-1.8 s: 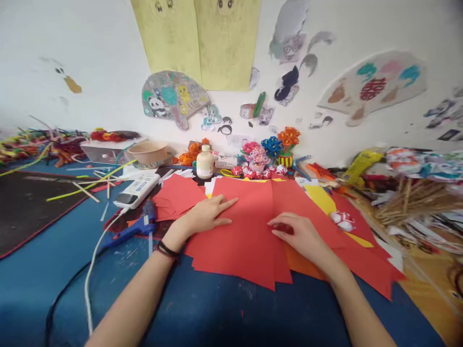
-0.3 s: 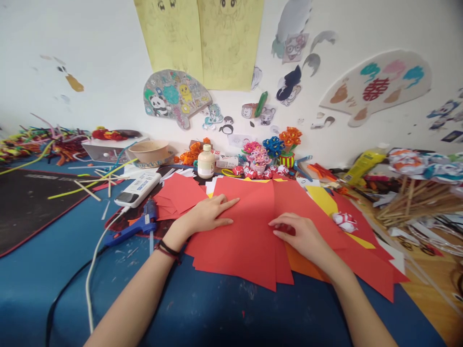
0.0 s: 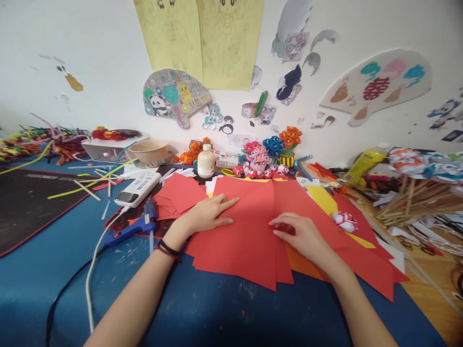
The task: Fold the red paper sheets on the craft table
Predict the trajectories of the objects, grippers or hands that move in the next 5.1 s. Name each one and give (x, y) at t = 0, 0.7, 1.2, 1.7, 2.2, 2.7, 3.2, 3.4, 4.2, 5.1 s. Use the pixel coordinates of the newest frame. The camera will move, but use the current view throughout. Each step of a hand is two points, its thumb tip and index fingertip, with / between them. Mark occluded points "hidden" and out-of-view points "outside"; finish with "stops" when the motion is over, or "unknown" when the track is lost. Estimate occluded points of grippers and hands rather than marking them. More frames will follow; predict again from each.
left hand: (232, 220)/(240, 198) (224, 225)/(228, 198) (205, 226)/(212, 199) (195, 222)/(209, 202) (226, 252)/(224, 226) (253, 256)/(254, 228) (266, 251)/(272, 233) (266, 249)/(273, 231) (257, 248)/(254, 226) (219, 242)/(209, 224)
right hand: (276, 229)/(270, 227) (277, 230)/(277, 217) (275, 230)/(277, 218) (276, 231)/(277, 218) (277, 231)/(277, 217) (276, 230)/(276, 216) (277, 230)/(276, 215) (277, 230)/(276, 215) (259, 225)/(266, 230) (237, 224)/(256, 234)

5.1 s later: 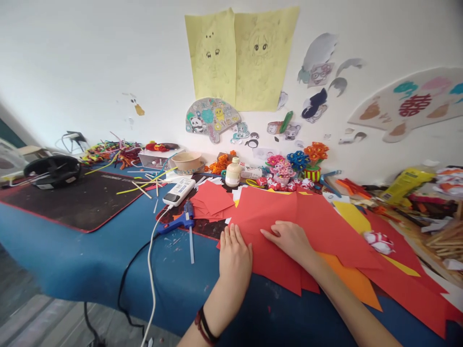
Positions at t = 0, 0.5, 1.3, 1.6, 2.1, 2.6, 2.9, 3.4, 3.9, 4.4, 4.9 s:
left hand: (246, 243)/(238, 226) (247, 240)/(242, 224) (262, 217)/(269, 209) (266, 212)/(275, 204) (272, 206)/(283, 200) (282, 199)/(289, 197) (285, 198)/(290, 196) (270, 210)/(277, 202) (241, 235)/(248, 218) (229, 246)/(235, 228) (248, 233)/(247, 230)
right hand: (263, 230)/(281, 241) (264, 230)/(280, 240) (272, 228)/(282, 239) (281, 222)/(286, 238) (282, 223)/(287, 238) (281, 225)/(286, 239) (281, 225)/(284, 238) (281, 223)/(284, 237) (284, 221)/(284, 235) stops

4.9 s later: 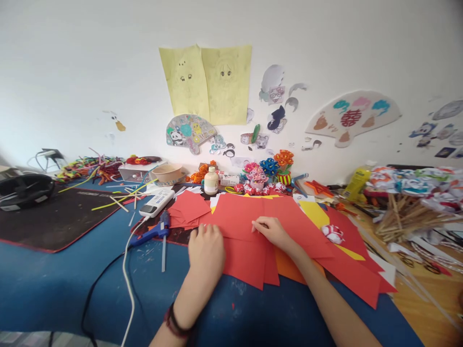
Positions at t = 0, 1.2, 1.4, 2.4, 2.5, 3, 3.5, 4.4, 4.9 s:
red paper sheet: (239, 217) (275, 232) (249, 226) (243, 226) (244, 225) (242, 214) stops
left hand: (215, 236)/(217, 234) (240, 195)/(242, 195) (239, 200)/(244, 194) (210, 238)/(232, 228) (215, 244)/(232, 225) (226, 227)/(223, 232) (229, 214)/(224, 210) (250, 236)/(259, 225) (250, 237)/(260, 227)
right hand: (253, 222)/(254, 233) (281, 204)/(281, 189) (280, 212)/(268, 206) (280, 240)/(259, 223) (281, 240)/(261, 221) (266, 227)/(272, 236) (264, 218)/(276, 227) (267, 216)/(271, 217) (260, 227)/(255, 213)

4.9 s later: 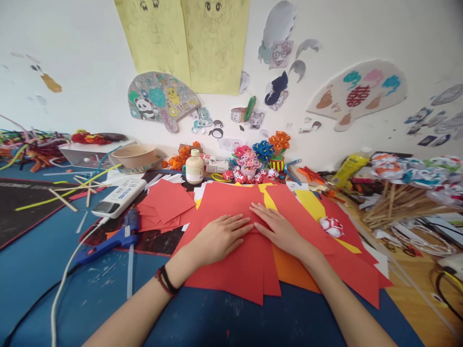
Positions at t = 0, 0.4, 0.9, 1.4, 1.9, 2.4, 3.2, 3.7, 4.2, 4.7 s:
left hand: (245, 241)/(256, 227) (245, 243)/(258, 232) (245, 242)/(256, 232) (245, 241)/(256, 232) (244, 241)/(255, 232) (245, 240)/(255, 231) (253, 243)/(268, 232) (249, 244)/(260, 229) (239, 249)/(252, 233) (226, 248)/(240, 229)
right hand: (256, 225)/(249, 207) (256, 223)/(249, 207) (255, 229)/(250, 206) (264, 223)/(257, 207) (265, 230)/(259, 208) (269, 224)/(260, 209) (267, 231)/(260, 207) (267, 231)/(261, 205) (259, 233)/(258, 204) (253, 229)/(248, 208)

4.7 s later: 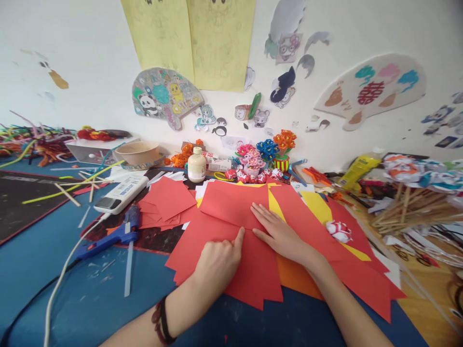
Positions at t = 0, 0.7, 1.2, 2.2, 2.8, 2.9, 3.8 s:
left hand: (226, 249)/(241, 229) (214, 247)/(228, 224) (203, 241)/(218, 218) (206, 227)/(214, 213) (232, 225)/(230, 218) (233, 223)/(231, 221) (234, 222)/(233, 222)

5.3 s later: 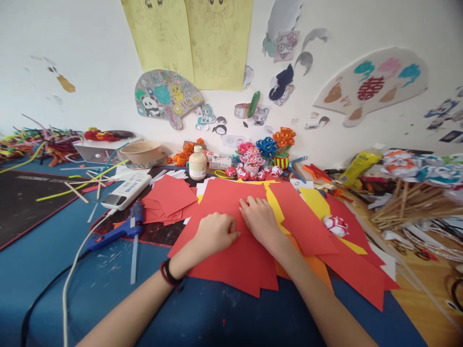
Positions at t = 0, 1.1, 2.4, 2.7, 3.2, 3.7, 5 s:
left hand: (235, 233)/(231, 235) (211, 232)/(205, 234) (230, 210)/(228, 212) stops
right hand: (243, 208)/(242, 202) (243, 208)/(242, 203) (249, 210)/(247, 207) (239, 237)/(250, 239) (240, 232)/(250, 237) (241, 232)/(252, 237) (253, 234)/(265, 237)

